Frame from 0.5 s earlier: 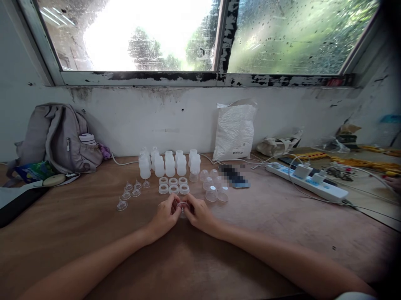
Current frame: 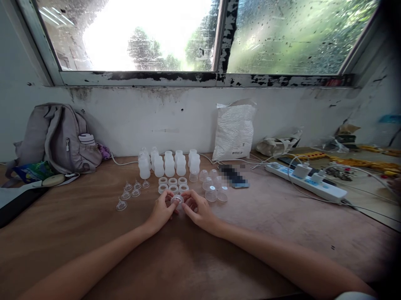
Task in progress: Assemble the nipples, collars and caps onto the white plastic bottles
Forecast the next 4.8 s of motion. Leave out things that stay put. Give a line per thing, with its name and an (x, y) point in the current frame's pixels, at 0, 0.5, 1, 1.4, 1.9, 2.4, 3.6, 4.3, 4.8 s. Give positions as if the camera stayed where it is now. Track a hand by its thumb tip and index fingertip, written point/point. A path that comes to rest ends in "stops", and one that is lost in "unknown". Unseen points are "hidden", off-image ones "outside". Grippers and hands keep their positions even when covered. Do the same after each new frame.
clear silicone nipple: (179, 203) (178, 206) (179, 206) (177, 201) (177, 201) (178, 203) (182, 204) (186, 192) (179, 190)
white screw collar: (177, 201) (178, 204) (178, 205) (177, 200) (177, 201) (177, 205) (181, 207) (185, 194) (177, 193)
white plastic bottle: (159, 167) (159, 167) (159, 167) (159, 167) (159, 167) (159, 167) (170, 196) (173, 201) (175, 211)
left hand: (179, 199)/(174, 198) (182, 203)/(176, 204) (181, 205)/(178, 207) (178, 200)/(173, 197) (181, 205)/(179, 197) (166, 181)/(167, 180) (166, 187)/(162, 188) (180, 203)/(174, 191) (183, 221)/(184, 215)
right hand: (183, 205)/(182, 198) (183, 205)/(182, 203) (184, 208)/(182, 206) (184, 196)/(185, 195) (181, 200)/(181, 199) (180, 202)/(181, 201) (180, 206)/(180, 200) (188, 190)/(186, 188) (178, 194)/(174, 187)

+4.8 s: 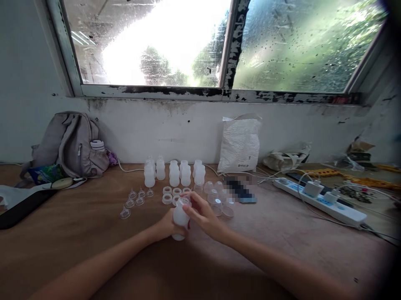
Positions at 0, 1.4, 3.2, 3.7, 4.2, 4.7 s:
clear silicone nipple: (185, 201) (181, 192) (200, 230) (186, 193) (179, 189) (181, 183)
white screw collar: (184, 204) (180, 200) (198, 238) (184, 197) (178, 194) (180, 190)
white plastic bottle: (180, 223) (179, 224) (193, 267) (182, 210) (181, 209) (179, 207)
left hand: (187, 234)/(188, 227) (186, 230)/(190, 220) (201, 274)/(203, 263) (191, 216)/(189, 206) unknown
right hand: (184, 205)/(181, 198) (197, 190)/(192, 189) (185, 249)/(185, 247) (177, 198)/(176, 196) (171, 193)/(171, 191) unknown

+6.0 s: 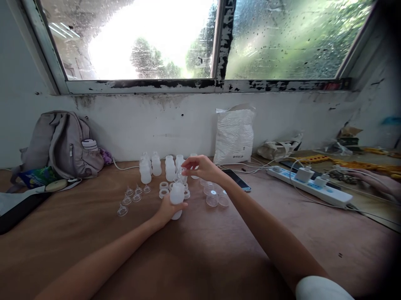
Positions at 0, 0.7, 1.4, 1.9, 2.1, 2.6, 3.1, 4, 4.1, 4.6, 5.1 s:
clear silicone nipple: (179, 180) (177, 181) (204, 234) (204, 240) (206, 244) (206, 247) (203, 236) (207, 242) (208, 240) (208, 235) (174, 179)
white screw collar: (178, 187) (178, 188) (194, 231) (196, 240) (198, 243) (199, 246) (196, 235) (199, 243) (200, 242) (199, 236) (173, 186)
white plastic bottle: (177, 203) (177, 204) (176, 227) (178, 240) (179, 244) (181, 245) (178, 233) (181, 245) (183, 247) (185, 240) (168, 207)
clear dome cap: (183, 174) (180, 180) (203, 234) (205, 241) (206, 244) (207, 248) (204, 236) (207, 242) (207, 240) (208, 235) (174, 178)
left hand: (188, 204)/(183, 202) (188, 204)/(183, 200) (177, 209)/(176, 217) (177, 221)/(175, 230) (178, 226)/(176, 236) (180, 230)/(176, 240) (177, 213)/(175, 217) unknown
right hand: (182, 174)/(182, 169) (180, 181)/(181, 177) (203, 225)/(198, 222) (192, 214)/(185, 227) (194, 218)/(184, 229) (192, 225)/(181, 229) (198, 203)/(190, 216) (189, 211)/(188, 227) (189, 211)/(189, 222) (189, 208)/(190, 217) (168, 167)/(166, 172)

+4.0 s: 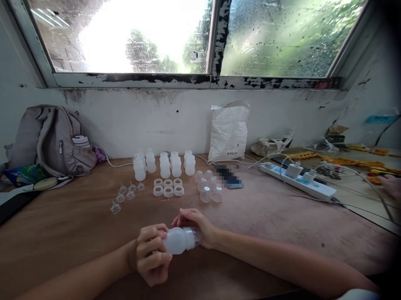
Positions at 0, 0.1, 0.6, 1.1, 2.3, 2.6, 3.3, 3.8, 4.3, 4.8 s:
clear silicone nipple: (198, 238) (199, 235) (199, 231) (166, 176) (163, 174) (163, 149) hidden hidden (147, 153) (147, 153)
white screw collar: (190, 239) (191, 238) (190, 232) (165, 183) (162, 181) (161, 155) (148, 159) stops
white plastic bottle: (172, 242) (175, 243) (177, 236) (161, 204) (160, 199) (157, 167) (148, 170) stops
clear dome cap: (198, 238) (199, 235) (199, 231) (166, 175) (162, 173) (163, 148) (148, 154) stops
clear silicone nipple: (115, 208) (115, 208) (115, 208) (115, 208) (115, 208) (115, 208) (115, 208) (115, 208) (121, 207) (128, 206)
right hand: (181, 208)/(180, 223) (181, 207)/(181, 219) (182, 205)/(182, 213) (160, 164)/(159, 169) (160, 175)/(158, 172) (158, 149)/(162, 143) (146, 161)/(148, 154) (143, 160)/(148, 151) (173, 203)/(167, 200) (180, 196)/(180, 194)

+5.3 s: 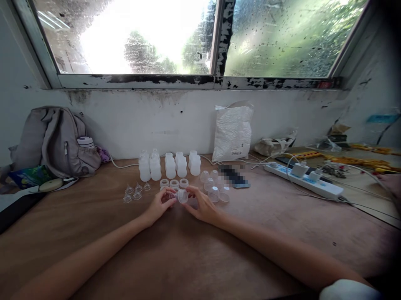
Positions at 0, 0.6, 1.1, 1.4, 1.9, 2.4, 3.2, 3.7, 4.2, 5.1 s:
clear silicone nipple: (172, 197) (178, 203) (178, 204) (177, 206) (177, 206) (179, 204) (179, 208) stops
white screw collar: (182, 196) (180, 202) (181, 201) (178, 205) stops
left hand: (176, 198)/(176, 194) (179, 206)/(179, 194) (181, 206)/(181, 199) (180, 204)/(176, 206) (180, 205)/(180, 201) (179, 206)/(180, 192) (175, 210)/(180, 203) (176, 211)/(181, 204) (178, 206)/(180, 202) (179, 206)/(180, 207)
right hand: (185, 205)/(186, 189) (183, 210)/(178, 195) (185, 207)/(179, 196) (184, 203)/(177, 193) (181, 205)/(177, 199) (182, 203)/(180, 199) (184, 211)/(182, 205) (184, 210)/(182, 206) (183, 207)/(181, 203) (181, 205)/(182, 207)

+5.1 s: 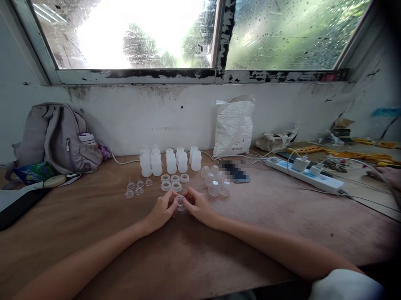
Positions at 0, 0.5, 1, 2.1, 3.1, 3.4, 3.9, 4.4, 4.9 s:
clear silicone nipple: (180, 203) (179, 203) (180, 202) (179, 204) (178, 193) (178, 195) (175, 197) (177, 200) (174, 197)
white plastic bottle: (171, 164) (171, 164) (171, 164) (171, 164) (171, 164) (171, 164) (171, 164) (169, 164) (182, 178)
left hand: (179, 199)/(180, 200) (181, 202)/(179, 202) (182, 203)/(180, 196) (179, 203)/(178, 201) (177, 195)/(173, 188) (180, 198)/(179, 190) (177, 195)/(176, 194) (178, 197)/(177, 197) (174, 194)/(175, 194)
right hand: (181, 198)/(183, 201) (182, 201)/(183, 202) (182, 199)/(181, 198) (182, 203)/(181, 201) (186, 199)/(181, 188) (182, 197)/(180, 189) (176, 159)/(174, 155) (170, 160)/(170, 158) (183, 171)/(186, 171)

